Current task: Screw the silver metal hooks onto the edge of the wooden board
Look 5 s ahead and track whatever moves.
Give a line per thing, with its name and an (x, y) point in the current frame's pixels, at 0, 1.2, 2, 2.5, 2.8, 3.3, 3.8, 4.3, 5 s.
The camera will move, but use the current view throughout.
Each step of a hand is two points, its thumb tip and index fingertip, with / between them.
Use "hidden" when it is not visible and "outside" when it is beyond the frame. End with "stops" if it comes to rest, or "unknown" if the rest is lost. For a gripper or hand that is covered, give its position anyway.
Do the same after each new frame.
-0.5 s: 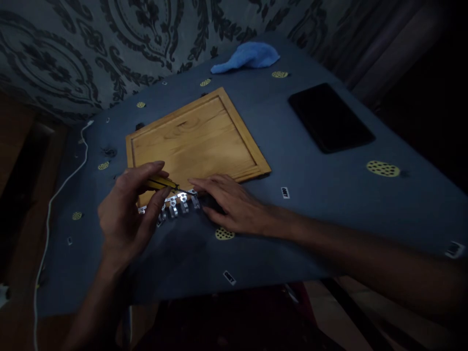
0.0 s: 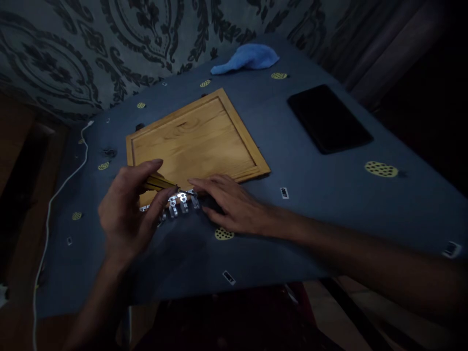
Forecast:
yellow and black screwdriver: (169, 185) (161, 183) (163, 179) (180, 176) (194, 181) (199, 179) (192, 185) (183, 187) (177, 192)
left hand: (172, 192)/(159, 160) (173, 185)/(167, 159) (168, 183)/(165, 156) (165, 188)/(177, 167) (184, 206)/(171, 165) (202, 209)/(192, 174) (201, 208)/(191, 173) (201, 208)/(193, 177) (202, 208)/(191, 179)
right hand: (205, 207)/(185, 183) (206, 209)/(185, 184) (204, 209)/(190, 182) (190, 199)/(183, 170) (188, 194)/(179, 176) (190, 192)/(189, 189) (184, 193)/(176, 185) (180, 196)/(168, 186) (174, 201)/(168, 192)

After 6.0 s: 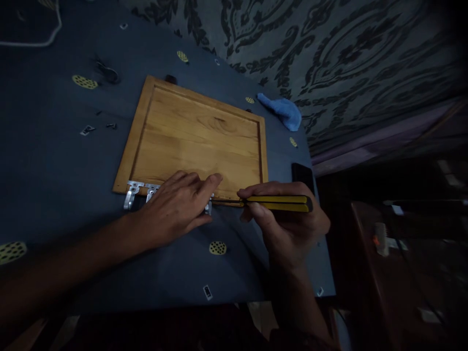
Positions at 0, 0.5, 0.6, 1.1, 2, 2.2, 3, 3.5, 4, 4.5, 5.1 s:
yellow and black screwdriver: (263, 203) (259, 200) (255, 199) (252, 201) (250, 205) (252, 206) (269, 204) (258, 202) (255, 201) stops
right hand: (246, 200)/(252, 193) (239, 200)/(246, 191) (240, 201)/(243, 187) (237, 208)/(243, 183) (224, 205)/(235, 198) (226, 203)/(239, 201) (248, 199)/(258, 201) (239, 196)/(245, 197) (240, 203)/(239, 190) (231, 205)/(236, 192) (232, 203)/(238, 193)

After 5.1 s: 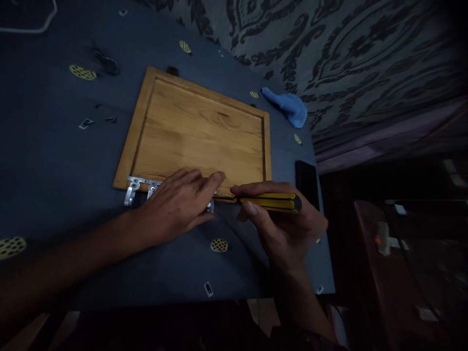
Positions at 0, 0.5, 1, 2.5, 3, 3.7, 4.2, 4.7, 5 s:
yellow and black screwdriver: (259, 201) (258, 198) (288, 206) (263, 203) (261, 201) (287, 204) (295, 209) (279, 185) (228, 177)
left hand: (210, 209)/(223, 179) (209, 210)/(222, 181) (209, 209)/(223, 179) (210, 210)/(223, 180) (209, 209)/(222, 181) (213, 211)/(224, 177) (310, 241)/(338, 217) (258, 183)/(276, 162) (206, 171)/(216, 146)
right hand: (236, 201)/(242, 190) (239, 202)/(233, 195) (272, 203)/(268, 196) (244, 205)/(246, 194) (240, 199)/(243, 192) (280, 202)/(282, 193) (257, 204)/(310, 143) (261, 207)/(280, 171) (233, 203)/(233, 181)

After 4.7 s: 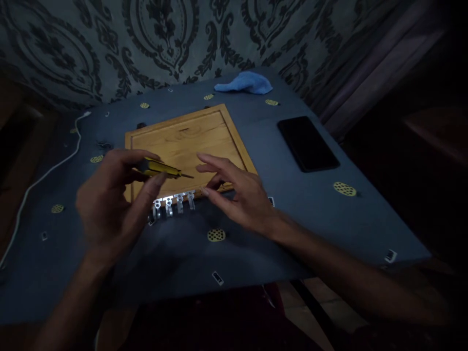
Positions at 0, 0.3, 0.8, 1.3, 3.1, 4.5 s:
yellow and black screwdriver: (165, 171) (145, 180) (140, 171) (163, 183) stops
left hand: (163, 175)/(157, 160) (139, 182)/(129, 168) (132, 169)/(118, 163) (152, 182)/(155, 182) (106, 149)/(101, 143) (200, 182)/(198, 181)
right hand: (204, 189)/(192, 158) (204, 195)/(188, 178) (204, 197)/(188, 179) (204, 197)/(189, 180) (207, 196)/(192, 187) (210, 205)/(199, 193)

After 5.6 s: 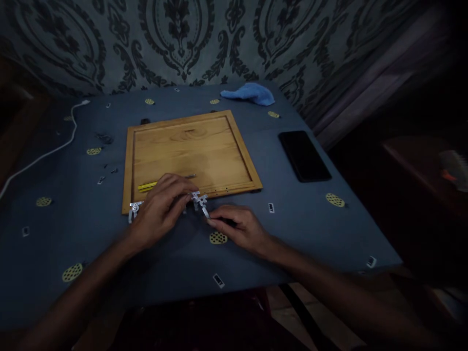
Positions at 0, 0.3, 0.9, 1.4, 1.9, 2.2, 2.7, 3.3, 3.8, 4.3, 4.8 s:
silver metal hook: (204, 207) (204, 207) (205, 208) (207, 210) (203, 203) (205, 199) stops
left hand: (191, 195)/(198, 192) (197, 204)/(206, 197) (208, 223)/(209, 197) (211, 226)/(209, 201) (207, 214)/(205, 193) (210, 210)/(206, 191) (209, 209)/(206, 194) (211, 212)/(203, 193) (211, 211)/(204, 195) (212, 211)/(205, 195) (210, 208)/(207, 193)
right hand: (206, 220)/(204, 225) (205, 222)/(203, 225) (207, 222)/(202, 224) (207, 221)/(203, 229) (214, 216)/(201, 208) (223, 203)/(210, 198) (217, 209)/(203, 199) (217, 209)/(202, 203) (216, 209)/(201, 204) (222, 206)/(207, 199) (222, 207)/(207, 202)

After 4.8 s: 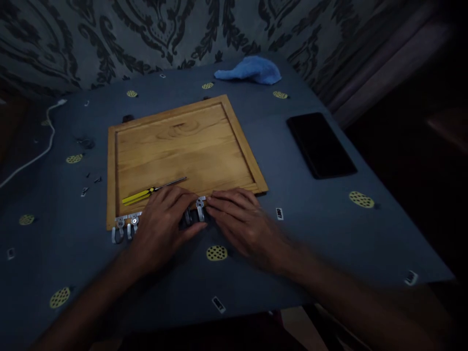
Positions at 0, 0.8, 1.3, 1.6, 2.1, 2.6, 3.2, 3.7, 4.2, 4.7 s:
left hand: (204, 219)/(199, 201) (204, 220)/(200, 201) (160, 210)/(154, 187) (135, 221)/(133, 202) (201, 220)/(196, 200) (202, 219)/(196, 203) (204, 219)/(197, 201) (202, 218)/(198, 201) (131, 193)/(129, 184) (31, 186)/(21, 183)

